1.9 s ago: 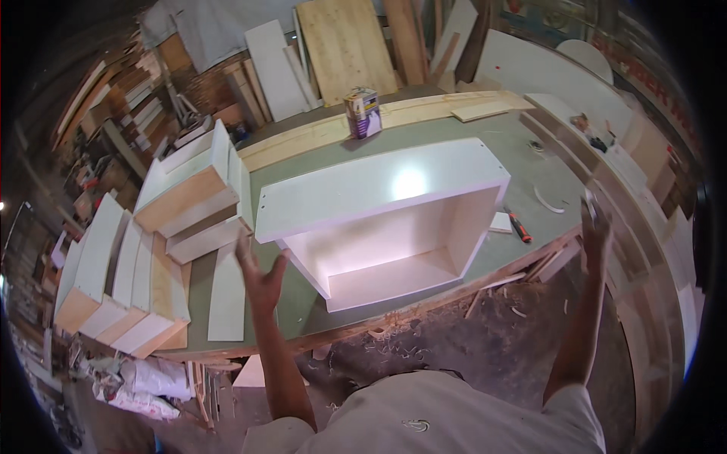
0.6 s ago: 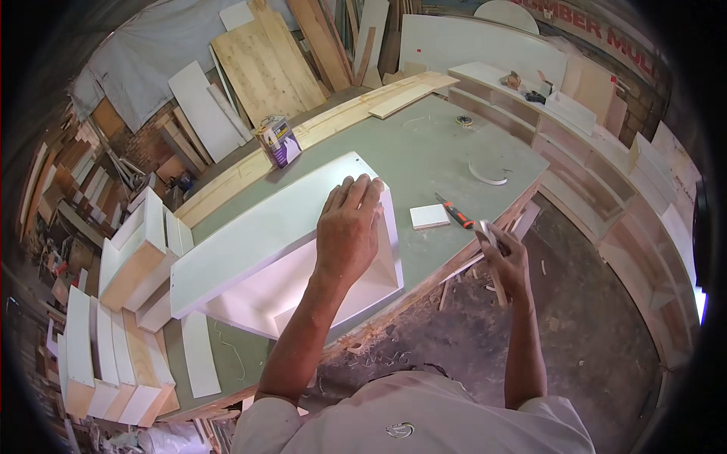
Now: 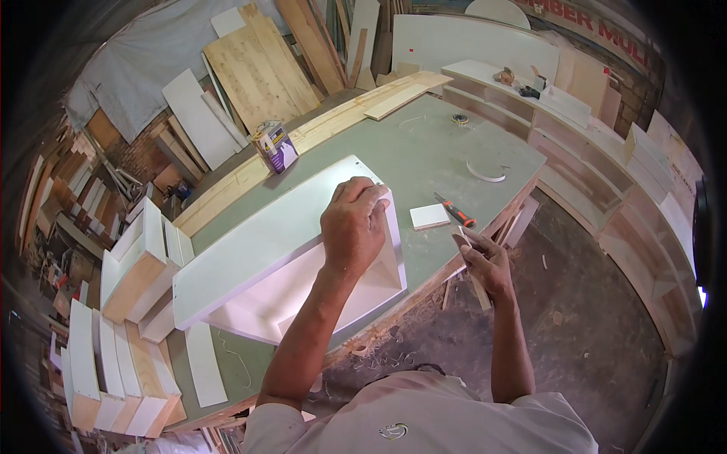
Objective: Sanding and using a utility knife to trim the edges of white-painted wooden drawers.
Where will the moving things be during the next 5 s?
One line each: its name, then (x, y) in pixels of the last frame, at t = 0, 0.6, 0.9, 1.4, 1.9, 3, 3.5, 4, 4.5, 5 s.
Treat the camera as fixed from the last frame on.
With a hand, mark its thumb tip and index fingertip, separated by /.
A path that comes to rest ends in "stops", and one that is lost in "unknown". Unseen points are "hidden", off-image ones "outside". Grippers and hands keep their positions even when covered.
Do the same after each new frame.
white rectangular sanding block: (466, 238) (447, 256) (425, 246) (428, 259) (428, 259) hidden hidden hidden hidden hidden
left hand: (383, 198)/(383, 190) (382, 195)/(383, 192) (375, 200)/(369, 197) (239, 315)/(220, 291) (238, 312)/(224, 290) (418, 431)/(416, 426) (512, 442)/(511, 441) outside outside unknown
right hand: (466, 244)/(463, 227) (447, 260)/(448, 252) (421, 246)/(430, 236) (440, 253)/(453, 242) (466, 451)/(474, 452) outside outside outside unknown

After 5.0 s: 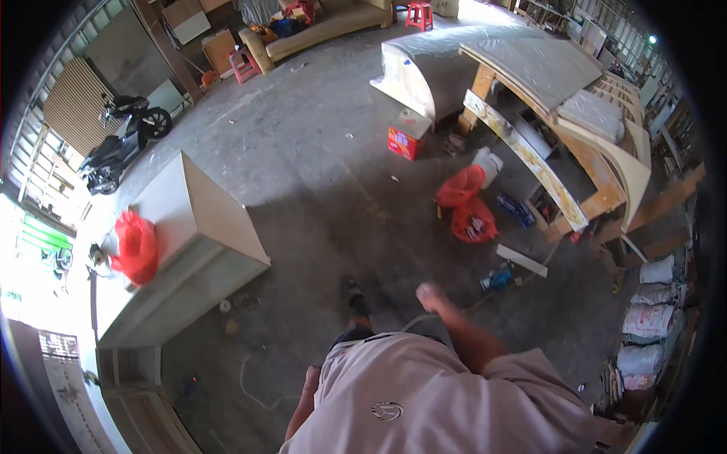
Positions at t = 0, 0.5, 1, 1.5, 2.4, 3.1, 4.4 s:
left hand: (329, 364)/(327, 364) (284, 194)/(283, 199) (289, 209)/(286, 213) (282, 125)/(278, 129) (309, 60)/(307, 63) (351, 22)/(349, 25) (415, 0)/(414, 2)
right hand: (418, 289)/(421, 296) (433, 297)/(437, 299) (399, 117)/(401, 116) (371, 121)/(374, 123) (366, 23)/(367, 24) (384, 64)/(385, 66) (444, 31)/(445, 33)

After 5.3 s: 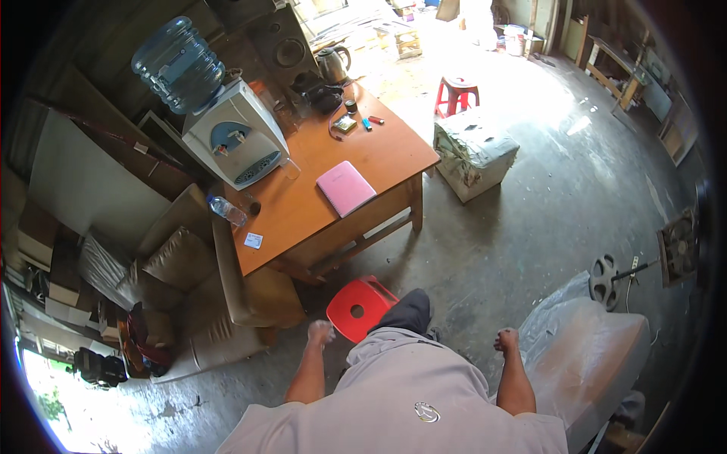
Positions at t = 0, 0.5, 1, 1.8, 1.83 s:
clear glass mug: (286, 117) (286, 117) (286, 117) (299, 116) (301, 116)
left hand: (329, 318)/(330, 322) (298, 170)/(299, 175) (310, 116)/(296, 123) (307, 103)/(292, 110) (308, 101)/(293, 109)
right hand: (498, 330)/(496, 329) (487, 320)/(488, 322) (507, 288)/(506, 288) (523, 307)/(521, 311) (521, 304)/(519, 308)

